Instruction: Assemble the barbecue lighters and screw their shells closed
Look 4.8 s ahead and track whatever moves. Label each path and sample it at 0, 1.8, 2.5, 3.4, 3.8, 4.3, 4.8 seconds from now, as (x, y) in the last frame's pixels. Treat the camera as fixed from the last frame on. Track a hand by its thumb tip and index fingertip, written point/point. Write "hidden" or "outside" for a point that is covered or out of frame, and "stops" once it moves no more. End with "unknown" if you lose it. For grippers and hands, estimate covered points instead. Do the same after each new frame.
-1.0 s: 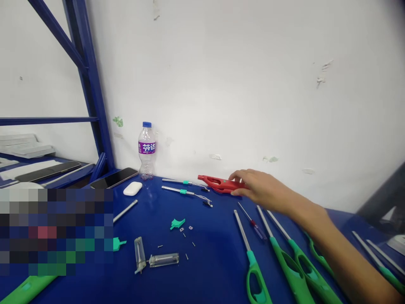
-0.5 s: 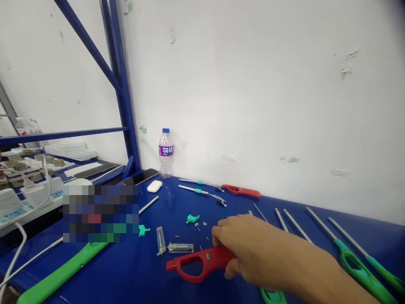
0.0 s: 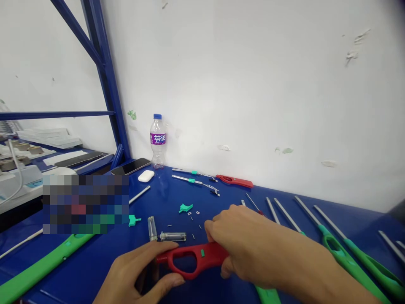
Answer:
red lighter shell cover half: (204, 256) (217, 215) stops
red lighter shell base half: (204, 260) (188, 284) (188, 284) (188, 284) (185, 281) (194, 276) (201, 276)
metal nozzle tube with green collar and wires: (194, 182) (197, 175) (166, 249) (155, 271) (157, 266) stops
left hand: (181, 271)/(179, 248) (175, 248)/(181, 259) (161, 248)/(170, 233) (156, 274)/(170, 262) (157, 261)/(171, 267) (158, 267)/(175, 268) (158, 265)/(174, 266)
right hand: (226, 273)/(223, 252) (201, 182)/(204, 176) (181, 258)/(176, 237) (204, 268)/(198, 271) (200, 266)/(195, 270) (205, 280)/(196, 258) (210, 279)/(211, 270)

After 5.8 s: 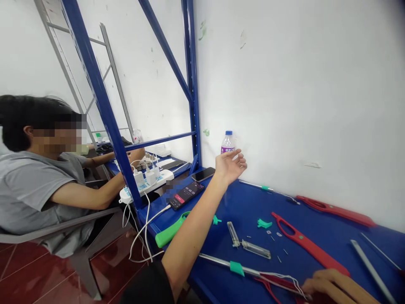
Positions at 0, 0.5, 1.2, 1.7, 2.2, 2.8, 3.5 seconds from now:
red lighter shell base half: (302, 296) (299, 294) (303, 292) (299, 293) (300, 294) (305, 298) (309, 302)
metal nozzle tube with green collar and wires: (247, 266) (244, 266) (247, 265) (252, 265) (251, 266) (253, 266) (256, 267)
left hand: (237, 144)/(241, 146) (239, 154)/(241, 156) (284, 209)/(281, 202) (246, 261)/(256, 260) (252, 266)/(261, 278) (252, 267)/(259, 281) (252, 265)/(261, 278)

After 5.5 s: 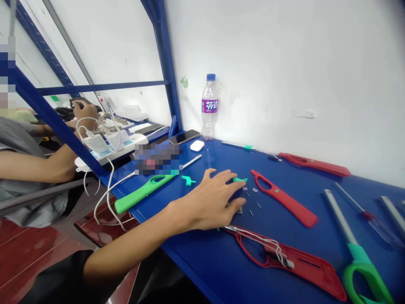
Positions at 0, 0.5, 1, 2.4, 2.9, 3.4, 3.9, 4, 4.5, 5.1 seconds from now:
red lighter shell base half: (288, 260) (288, 260) (288, 260) (281, 254) (285, 254) (289, 253) (289, 252) (288, 252) (283, 249) (288, 256)
metal nozzle tube with green collar and wires: (231, 229) (231, 229) (231, 229) (231, 229) (231, 229) (231, 229) (231, 229) (231, 229) (231, 229) (230, 216)
green plastic trigger: (239, 180) (237, 188) (235, 188) (263, 250) (265, 246) stops
left hand: (245, 201)/(247, 185) (241, 194)/(243, 185) (231, 185)/(238, 182) (244, 231)/(263, 243) (238, 221)/(265, 235) (241, 220)/(263, 231) (245, 223)/(267, 234) (249, 230)/(271, 236) (258, 243)/(266, 244) (238, 226)/(258, 224)

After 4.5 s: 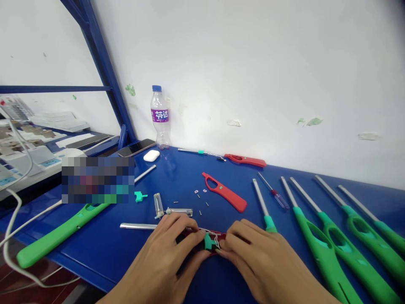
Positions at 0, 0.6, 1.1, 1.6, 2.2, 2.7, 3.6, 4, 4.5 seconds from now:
red lighter shell base half: (220, 241) (224, 246) (223, 245) (225, 243) (222, 246) (220, 245) (223, 245) (221, 245) (225, 248)
metal nozzle tube with green collar and wires: (151, 226) (168, 228) (172, 229) (174, 228) (171, 234) (170, 232) (172, 232) stops
left hand: (202, 244)/(208, 242) (183, 234)/(199, 226) (177, 225)/(189, 236) (175, 225)/(190, 237) (172, 228)/(187, 239) (172, 231)/(184, 243) (170, 237)/(188, 243) (187, 235)/(201, 231) (188, 235)/(204, 234)
right hand: (225, 246)/(226, 256) (219, 253)/(216, 228) (220, 253)/(214, 237) (222, 252)/(216, 238) (224, 251)/(215, 234) (222, 251)/(216, 235) (221, 252)/(214, 233) (221, 252)/(211, 235) (239, 221)/(221, 204)

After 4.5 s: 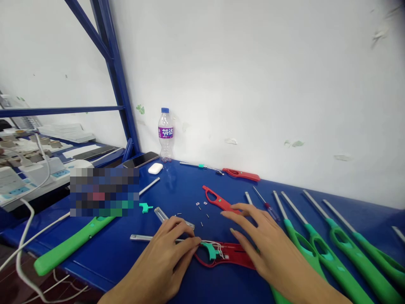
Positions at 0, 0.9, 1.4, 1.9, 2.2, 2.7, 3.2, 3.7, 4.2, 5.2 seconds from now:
clear gas tank: (187, 224) (187, 224) (187, 224) (187, 224) (187, 224) (191, 226) (213, 209) (223, 202) (225, 200) (222, 204)
small metal clip: (197, 203) (197, 203) (198, 204) (198, 206) (198, 203) (198, 203) (198, 203) (198, 203) (206, 200) (210, 195)
left hand: (193, 243)/(207, 242) (201, 196)/(199, 190) (200, 209)/(199, 203) (201, 208)/(199, 204) (198, 203)/(196, 198) (194, 221)/(191, 215) (209, 207)/(206, 205) (202, 203)/(199, 199) (210, 203)/(207, 201) (215, 197)/(211, 196)
right hand: (237, 231)/(222, 214) (232, 212)/(220, 199) (236, 211)/(221, 201) (240, 213)/(222, 201) (232, 208)/(220, 201) (222, 212)/(214, 209) (211, 216)/(206, 209) (227, 196)/(220, 201) (227, 192)/(221, 198) (228, 195)/(225, 197)

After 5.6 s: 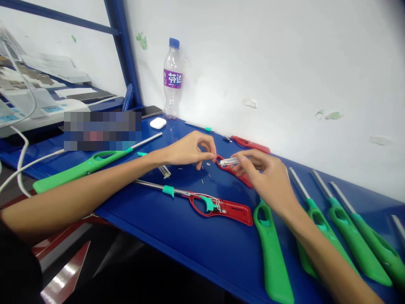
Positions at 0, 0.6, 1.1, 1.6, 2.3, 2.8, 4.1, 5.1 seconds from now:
right hand: (238, 156)/(233, 160) (239, 157)/(234, 160) (237, 157)/(234, 160) (236, 158)/(233, 160) (232, 158)/(236, 156) (231, 158)/(231, 157) (229, 160)/(232, 165) (227, 161)/(232, 168)

